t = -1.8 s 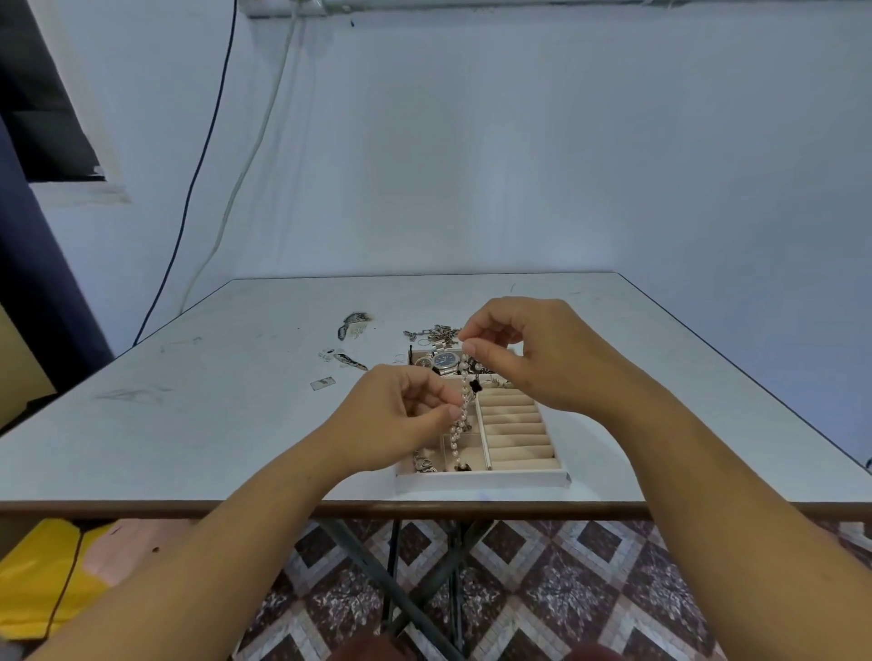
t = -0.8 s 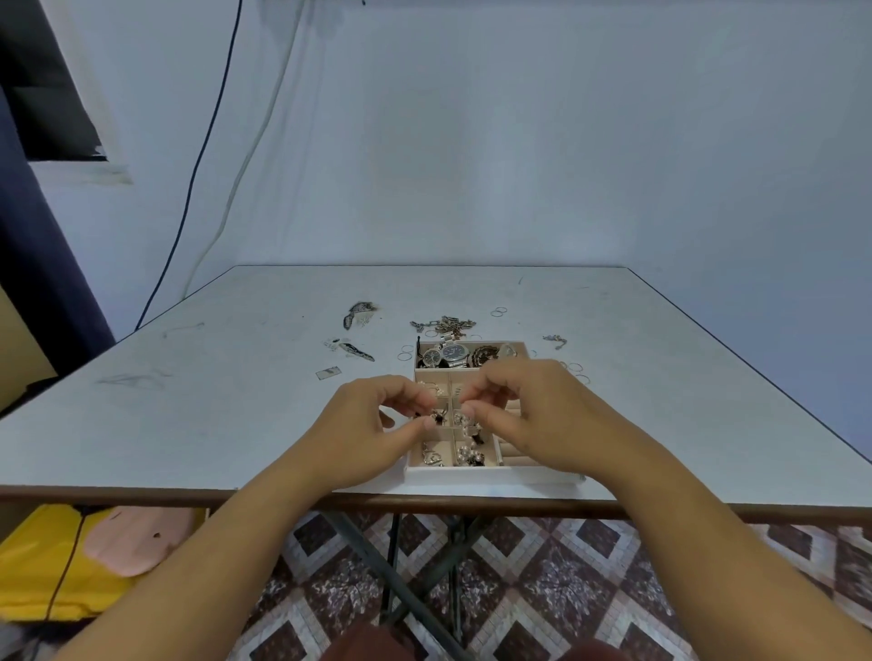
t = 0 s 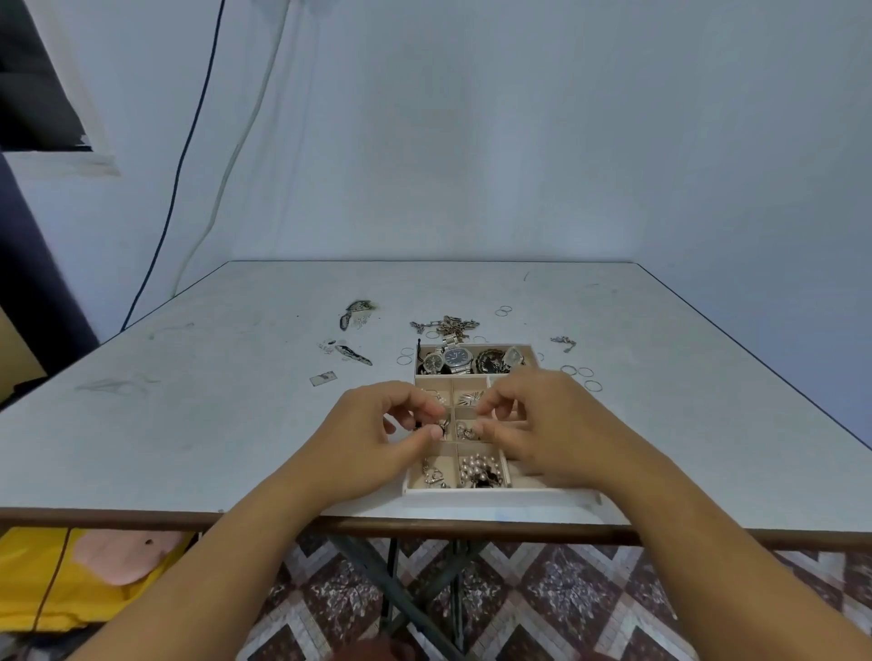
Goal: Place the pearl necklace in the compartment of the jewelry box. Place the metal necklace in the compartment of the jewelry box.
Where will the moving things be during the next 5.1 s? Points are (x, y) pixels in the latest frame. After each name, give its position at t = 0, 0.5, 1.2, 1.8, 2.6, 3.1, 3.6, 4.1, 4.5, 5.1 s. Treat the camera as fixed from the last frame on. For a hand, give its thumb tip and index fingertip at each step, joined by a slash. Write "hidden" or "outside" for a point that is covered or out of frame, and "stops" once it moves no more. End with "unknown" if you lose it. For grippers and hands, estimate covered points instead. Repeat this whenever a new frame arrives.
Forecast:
silver link chain necklace: (446, 324) (446, 324) (456, 321) (458, 294) (468, 297) (460, 283) (458, 287) (438, 290) (441, 278) (433, 290)
left hand: (438, 429)/(445, 415) (443, 313)/(444, 308) (435, 314)/(433, 322) (454, 277)/(457, 283) (449, 302)/(453, 300) (463, 298)/(474, 299) (456, 283)/(461, 288) (444, 270)/(448, 275) (436, 252)/(445, 254) (426, 258)/(432, 266)
right hand: (470, 422)/(475, 414) (477, 320)/(478, 320) (478, 312)/(476, 313) (454, 299)/(455, 306) (470, 267)/(469, 262) (453, 252)/(464, 249) (477, 281)/(484, 278) (462, 319)/(453, 313) (444, 307)/(442, 310) (466, 289)/(473, 305)

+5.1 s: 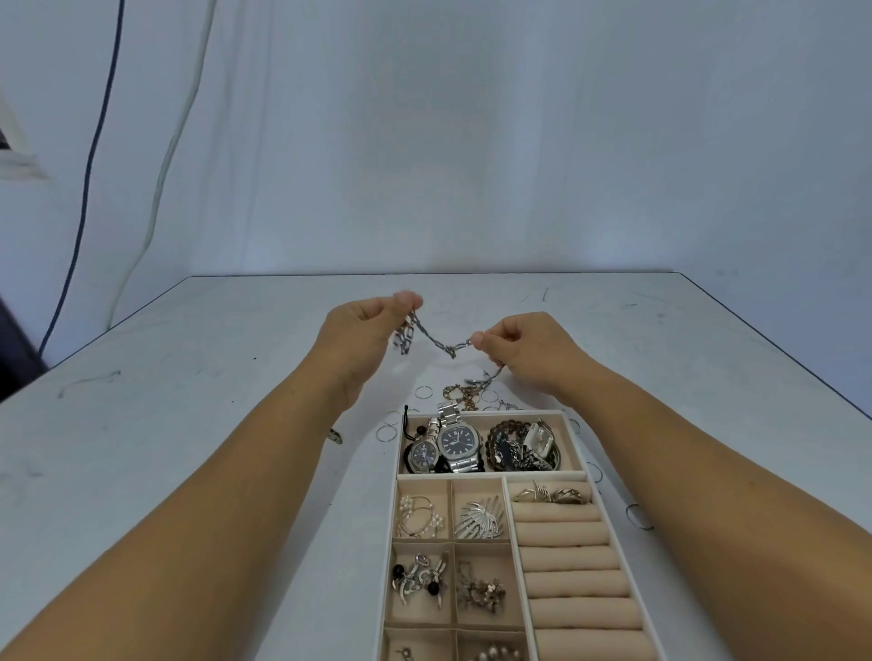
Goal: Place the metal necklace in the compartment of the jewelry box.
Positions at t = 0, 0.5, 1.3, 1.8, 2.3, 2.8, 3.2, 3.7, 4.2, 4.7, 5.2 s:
silver link chain necklace: (425, 335) (454, 362) (420, 325) (428, 336) (424, 359) (388, 296) (420, 311) (426, 314) (432, 351) (433, 366) (433, 359)
left hand: (414, 292)/(423, 303) (454, 353)/(453, 360) (419, 300)/(428, 304) (428, 313)/(442, 312) (415, 340)/(417, 350) (374, 267)/(376, 276) (412, 281)/(425, 287) (413, 297)/(419, 298) (420, 336)/(422, 341) (430, 358)/(429, 358) (430, 354)/(431, 350)
right hand: (472, 330)/(480, 349) (471, 318)/(448, 308) (453, 369)/(461, 347) (460, 367)/(463, 367) (470, 367)/(464, 367) (450, 405)/(452, 396) (438, 381)/(439, 358) (448, 349)/(449, 363) (470, 323)/(476, 340) (464, 347)/(459, 342) (468, 343)/(456, 337)

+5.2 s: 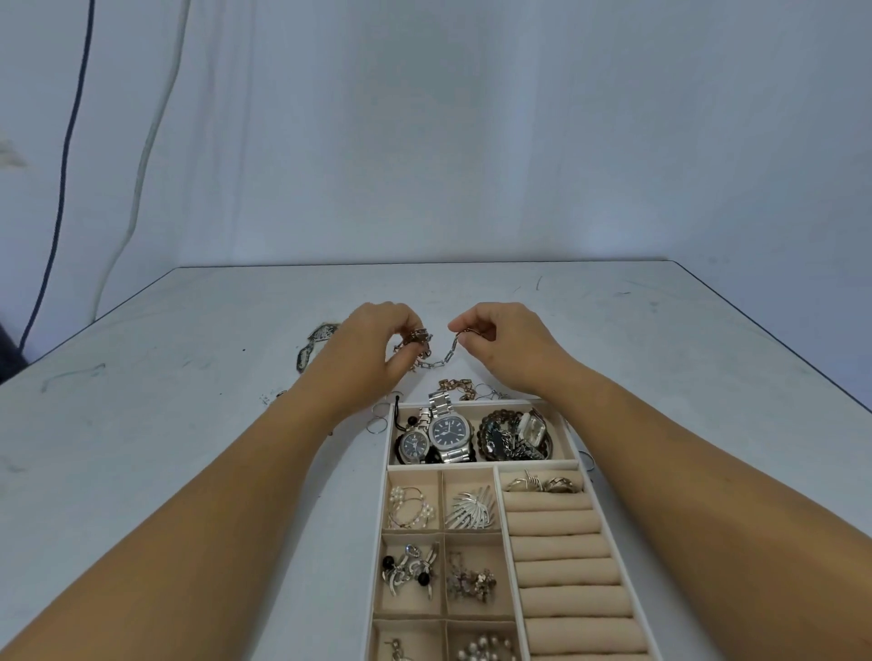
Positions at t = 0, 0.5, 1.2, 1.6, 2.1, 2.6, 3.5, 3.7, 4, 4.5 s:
silver link chain necklace: (424, 349) (432, 348) (438, 356) (416, 349) (406, 349) (409, 346) (417, 347) (417, 349) (417, 352) (445, 322)
gold link chain: (456, 388) (456, 388) (456, 388) (456, 388) (446, 387) (455, 349) (457, 369) (455, 363) (449, 360) (479, 321)
left hand: (421, 344)/(422, 340) (429, 340)/(426, 312) (445, 341)/(452, 320) (416, 337)/(425, 327) (405, 335)/(412, 330) (410, 330)/(414, 326) (418, 331)/(423, 325) (420, 334)/(425, 330) (419, 338)/(424, 334) (443, 303)/(450, 299)
right hand: (460, 333)/(447, 326) (455, 318)/(451, 308) (438, 330)/(456, 290) (461, 336)/(453, 333) (454, 389)/(456, 380) (453, 336)/(439, 321) (474, 347)/(468, 354) (461, 351)/(483, 365) (439, 325)/(460, 341) (473, 276)/(482, 290)

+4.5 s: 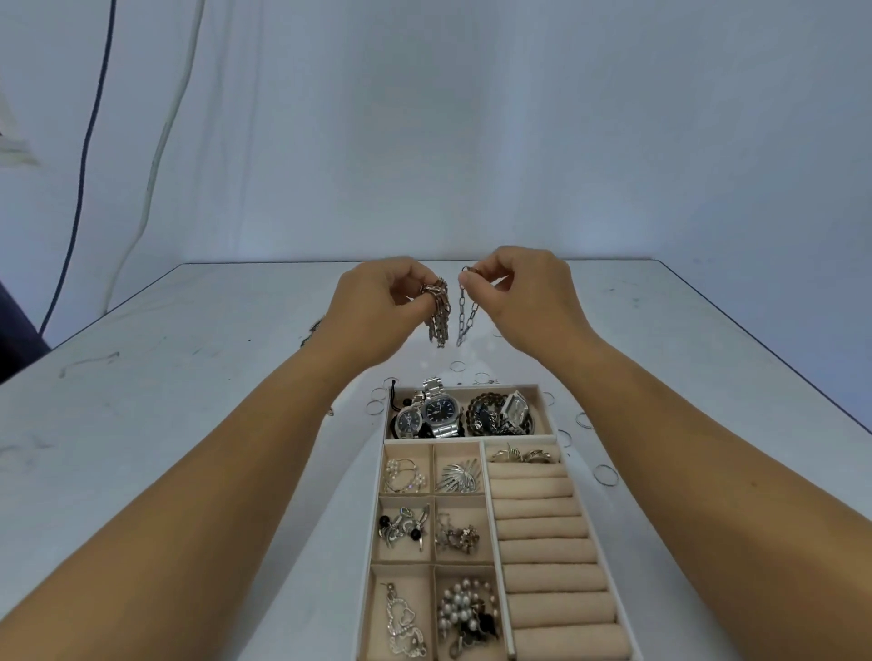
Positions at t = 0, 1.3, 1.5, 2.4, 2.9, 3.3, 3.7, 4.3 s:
silver link chain necklace: (437, 312) (490, 410) (490, 412) (493, 414) (497, 417) (489, 416) stops
gold link chain: (466, 308) (514, 364) (511, 368) (509, 370) (526, 369) (540, 369) (541, 369) (544, 416)
left hand: (436, 294)/(442, 291) (484, 398)/(490, 397) (483, 409)/(487, 409) (503, 407)/(483, 400) (502, 404)/(481, 388) (475, 392)/(466, 371) stops
right hand: (463, 270)/(471, 283) (509, 330)/(510, 333) (506, 335)/(507, 340) (506, 338)/(508, 343) (526, 333)/(525, 337) (547, 329)/(546, 333) (548, 329)/(549, 335) (540, 380)/(541, 386)

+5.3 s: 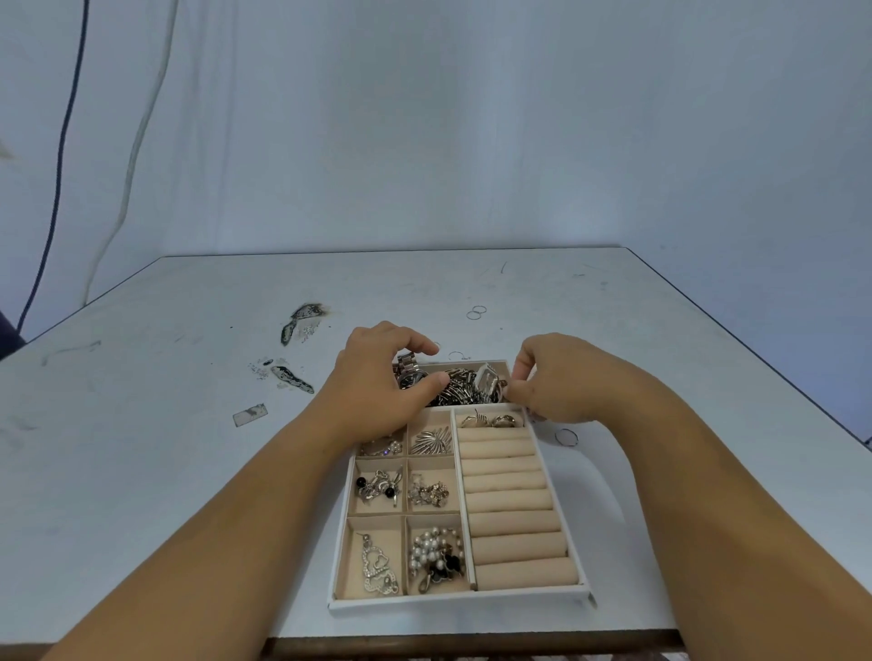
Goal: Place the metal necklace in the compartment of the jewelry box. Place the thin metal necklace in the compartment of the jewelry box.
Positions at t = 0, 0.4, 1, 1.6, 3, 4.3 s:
thin metal necklace: hidden hidden hidden (546, 350) (526, 327) (480, 272)
small silver jewelry piece: hidden hidden hidden (458, 355) (479, 353) (375, 282)
left hand: (448, 371)/(439, 345) (453, 374)/(452, 356) (451, 375)/(449, 355) (432, 309)/(432, 297) (479, 357)/(479, 354) (374, 286)/(370, 298)
right hand: (504, 384)/(517, 389) (515, 388)/(512, 383) (504, 390)/(501, 389) (501, 306)/(493, 298) (524, 318)/(508, 316) (482, 257)/(469, 260)

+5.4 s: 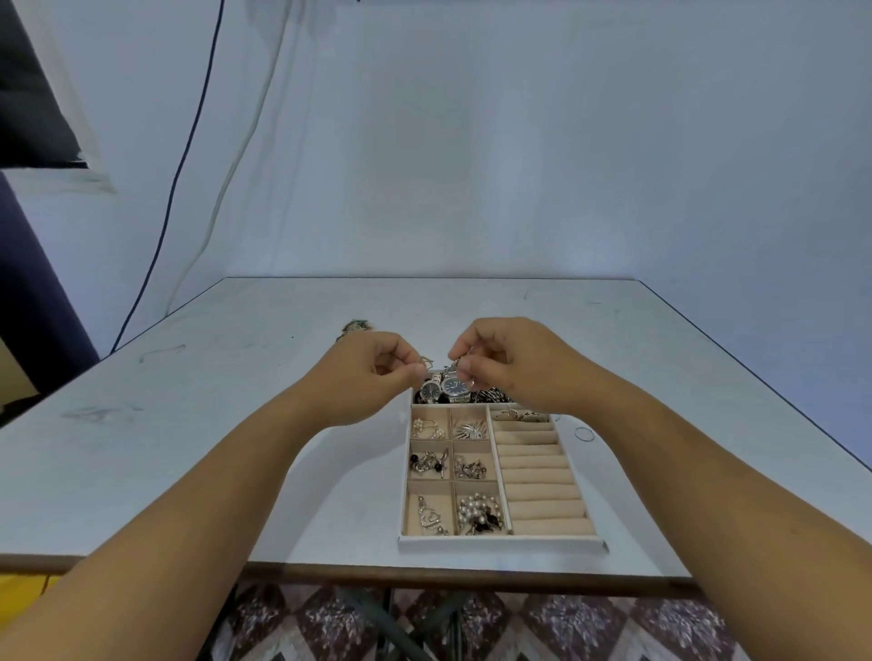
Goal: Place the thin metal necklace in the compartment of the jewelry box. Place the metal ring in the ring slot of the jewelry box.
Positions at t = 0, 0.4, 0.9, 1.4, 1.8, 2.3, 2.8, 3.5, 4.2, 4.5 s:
thin metal necklace: (454, 371) (461, 416) (473, 427) stops
small silver jewelry piece: (426, 363) (434, 376) (446, 385) (477, 424) hidden hidden hidden hidden hidden hidden
thin metal ring: hidden hidden hidden hidden hidden hidden (483, 374) (483, 374) (475, 369) (475, 350)
left hand: (425, 367)/(421, 374) (432, 378)/(428, 384) (447, 384)/(444, 387) (478, 420)/(480, 414) (447, 361)/(453, 359) (426, 367)/(432, 372) (410, 334)/(418, 334) (402, 342)/(412, 336) (386, 345)/(395, 339) (408, 360)/(416, 356)
right hand: (460, 361)/(451, 361) (463, 402)/(455, 401) (491, 364)/(484, 364) (528, 346)/(520, 345) (524, 354)/(518, 349) (524, 368)/(513, 369) (517, 356)/(508, 358) (486, 372)/(485, 370) (477, 362)/(486, 366) (480, 343)/(484, 351)

